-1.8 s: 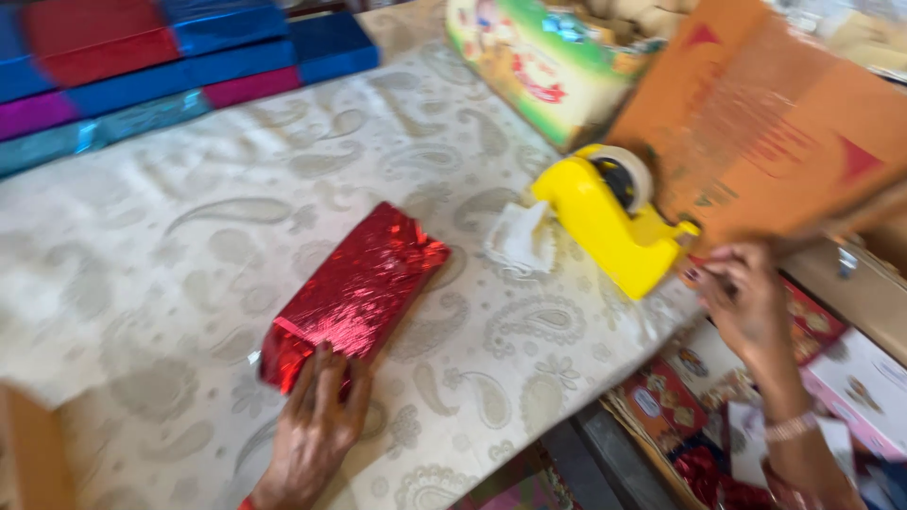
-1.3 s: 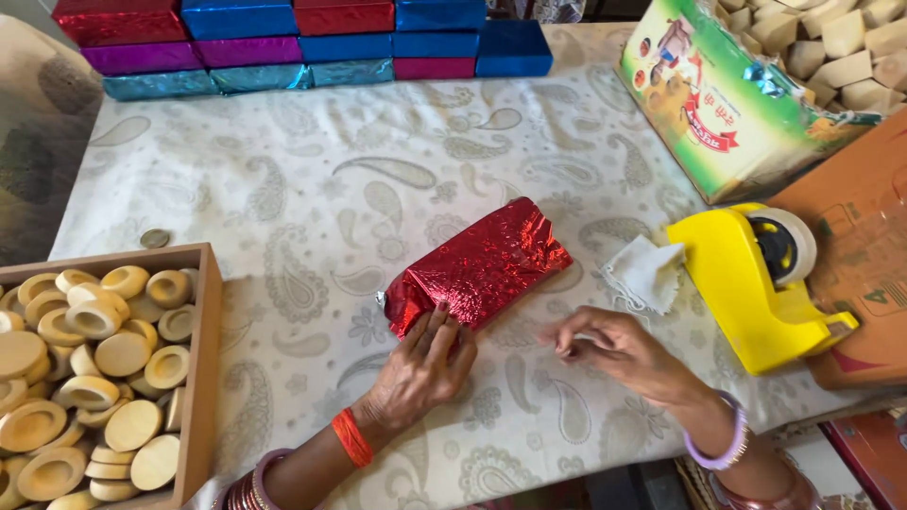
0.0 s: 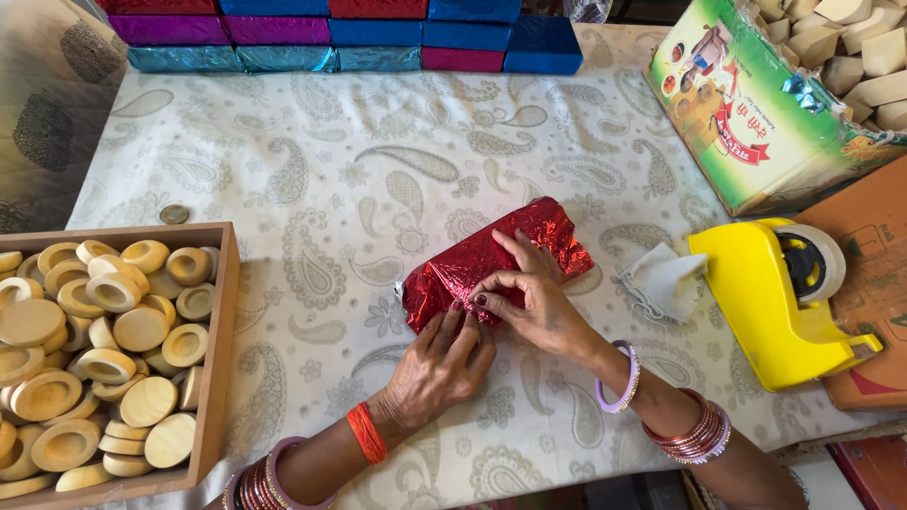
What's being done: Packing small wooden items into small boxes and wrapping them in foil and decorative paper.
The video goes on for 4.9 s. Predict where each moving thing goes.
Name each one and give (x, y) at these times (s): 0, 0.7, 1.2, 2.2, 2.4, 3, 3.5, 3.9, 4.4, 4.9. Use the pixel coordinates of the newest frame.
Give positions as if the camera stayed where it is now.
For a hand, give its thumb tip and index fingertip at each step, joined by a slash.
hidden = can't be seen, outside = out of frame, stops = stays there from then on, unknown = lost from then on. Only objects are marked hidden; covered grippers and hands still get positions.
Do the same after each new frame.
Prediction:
red foil-wrapped box: (493, 266) (492, 267) (491, 271) (492, 280) (492, 280) (505, 284) (529, 285) (512, 261) (508, 258) (517, 267)
left hand: (472, 352)/(479, 330) (469, 353)/(478, 329) (485, 349)/(479, 334) (428, 291)/(437, 284) (434, 322)/(456, 303) (447, 329)/(474, 295) (470, 317)/(467, 265) (447, 264)/(434, 224) (475, 272)/(443, 239) (482, 278)/(464, 227)
right hand: (480, 304)/(478, 295) (470, 301)/(483, 214) (502, 266)/(504, 231) (551, 279)/(533, 242) (558, 294)/(548, 269) (558, 319)/(536, 287) (571, 303)/(556, 265) (566, 253)/(546, 236) (555, 277)/(573, 244) (570, 275)/(615, 224)

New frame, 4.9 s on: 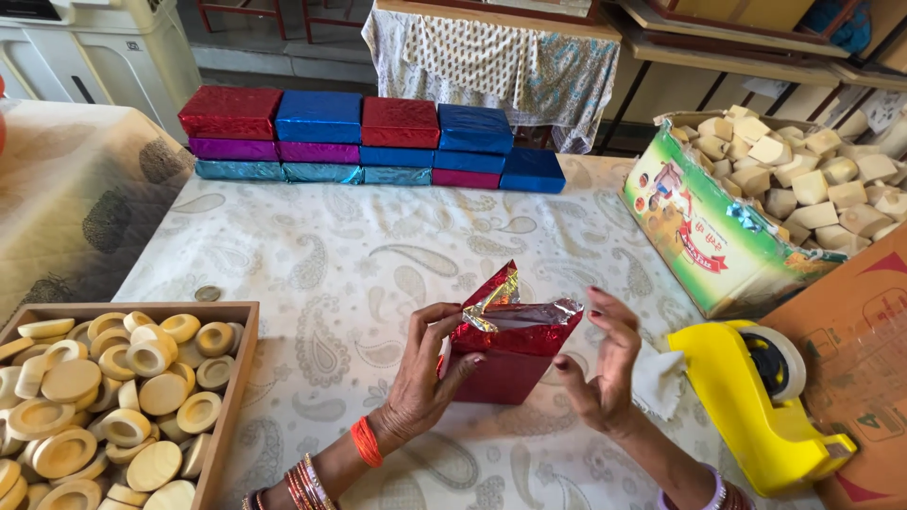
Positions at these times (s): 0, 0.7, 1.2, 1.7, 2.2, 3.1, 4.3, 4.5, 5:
red foil-wrapped box: (507, 347) (484, 354) (485, 358) (492, 362) (501, 367) (506, 355) (513, 356) stops
left hand: (478, 360)/(463, 313) (479, 359)/(453, 320) (489, 369)/(457, 319) (488, 368)/(446, 322) (495, 377)/(463, 321) (490, 376)/(456, 320) (490, 384)/(469, 332) (490, 382)/(473, 337) (488, 378)/(475, 337)
right hand: (555, 358)/(592, 313) (471, 320)/(470, 308) (487, 330)/(484, 308) (489, 337)/(464, 351) (499, 342)/(497, 335) (548, 280)/(540, 262) (569, 377)/(563, 326) (582, 360)/(576, 310) (569, 342)/(565, 329)

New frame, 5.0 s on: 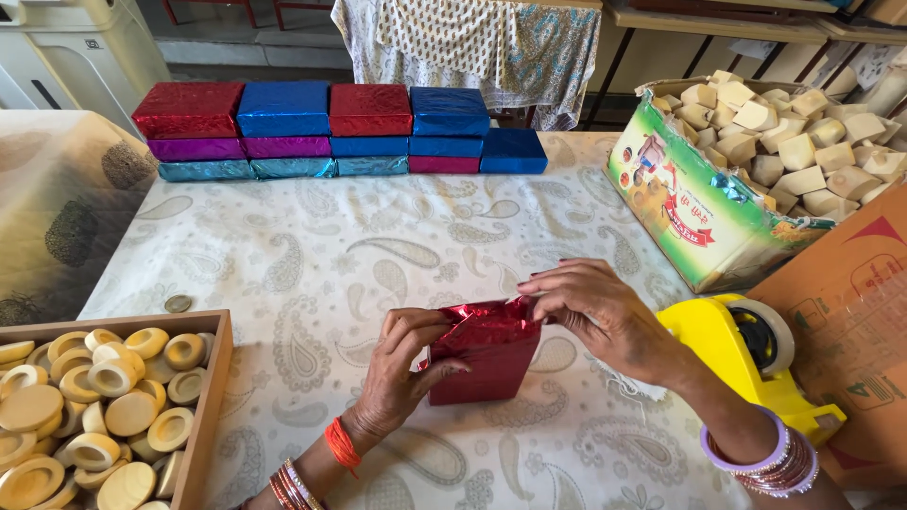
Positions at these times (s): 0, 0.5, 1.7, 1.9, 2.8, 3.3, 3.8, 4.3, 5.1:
left hand: (464, 370)/(448, 329) (463, 369)/(449, 331) (470, 394)/(464, 355) (473, 393)/(465, 359) (462, 382)/(466, 351) (462, 371)/(464, 347) (459, 357)/(460, 336) stops
right hand: (543, 329)/(537, 316) (553, 358)/(556, 312) (531, 375)/(527, 368) (529, 379)/(528, 366) (530, 368)/(526, 356) (530, 355)/(523, 345) (531, 344)/(509, 328) (528, 362)/(509, 337) (527, 366)/(531, 327)

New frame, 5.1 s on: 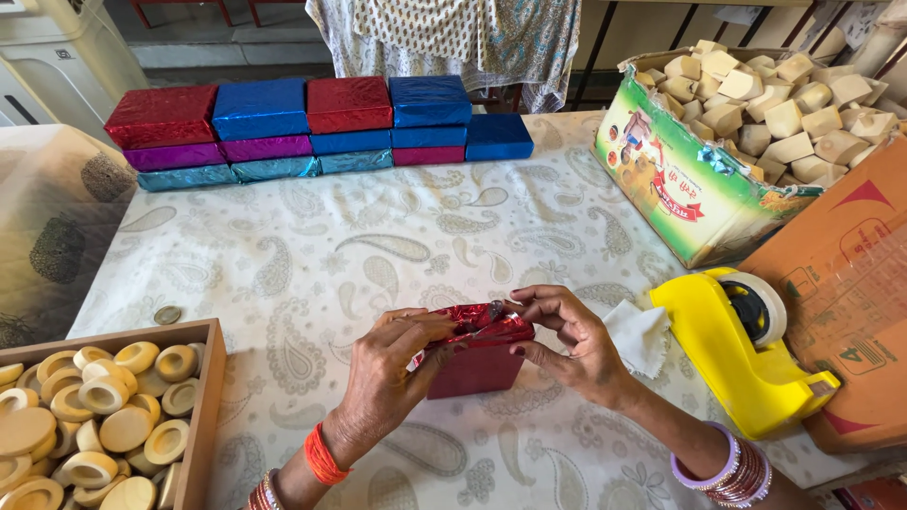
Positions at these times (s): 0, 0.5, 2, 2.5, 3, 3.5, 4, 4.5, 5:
red foil-wrapped box: (475, 351) (472, 352) (464, 355) (471, 353) (477, 351) (471, 387) (478, 396) stops
left hand: (446, 349)/(449, 328) (453, 350)/(450, 330) (454, 343)/(439, 329) (445, 329)/(446, 292) (446, 344)/(460, 329) (477, 459)/(484, 440) (478, 466)/(490, 450) (472, 452)/(490, 437) (475, 450)/(488, 429)
right hand: (518, 352)/(520, 313) (516, 340)/(505, 320) (505, 313)/(492, 306) (504, 313)/(494, 305) (511, 315)/(505, 317) (533, 423)/(528, 426) (539, 430)/(530, 434) (534, 442)/(538, 442) (542, 429)/(535, 421)

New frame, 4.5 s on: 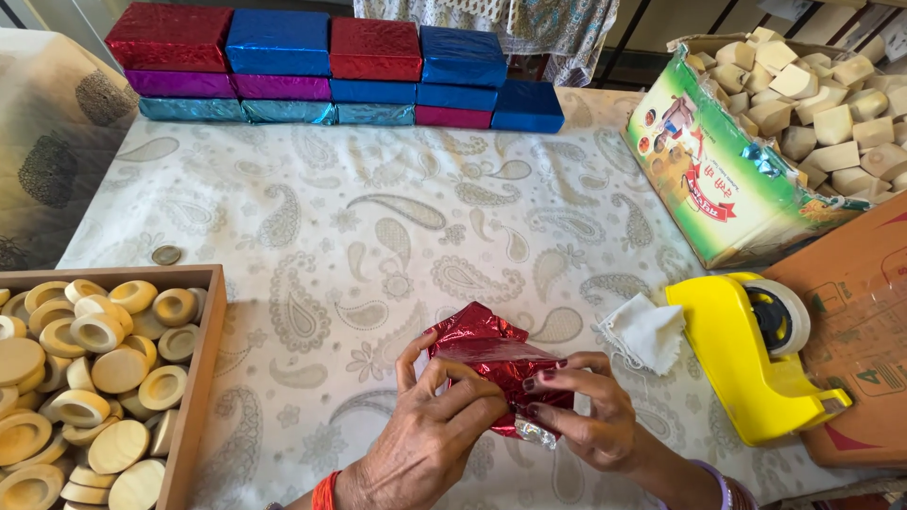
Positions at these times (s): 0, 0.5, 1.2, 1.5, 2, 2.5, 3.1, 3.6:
left hand: (480, 421)/(502, 409) (484, 419)/(502, 400) (490, 415)/(498, 396) (489, 419)/(496, 397) (496, 407)/(501, 391) (487, 388)/(490, 366) (486, 380)/(490, 360) (488, 377)/(488, 363)
right hand: (544, 418)/(547, 418) (551, 406)/(546, 398) (539, 399)/(539, 398) (534, 404)/(540, 403) (540, 392)/(539, 388) (536, 387)/(537, 375) (541, 367)/(538, 348) (538, 374)/(541, 364)

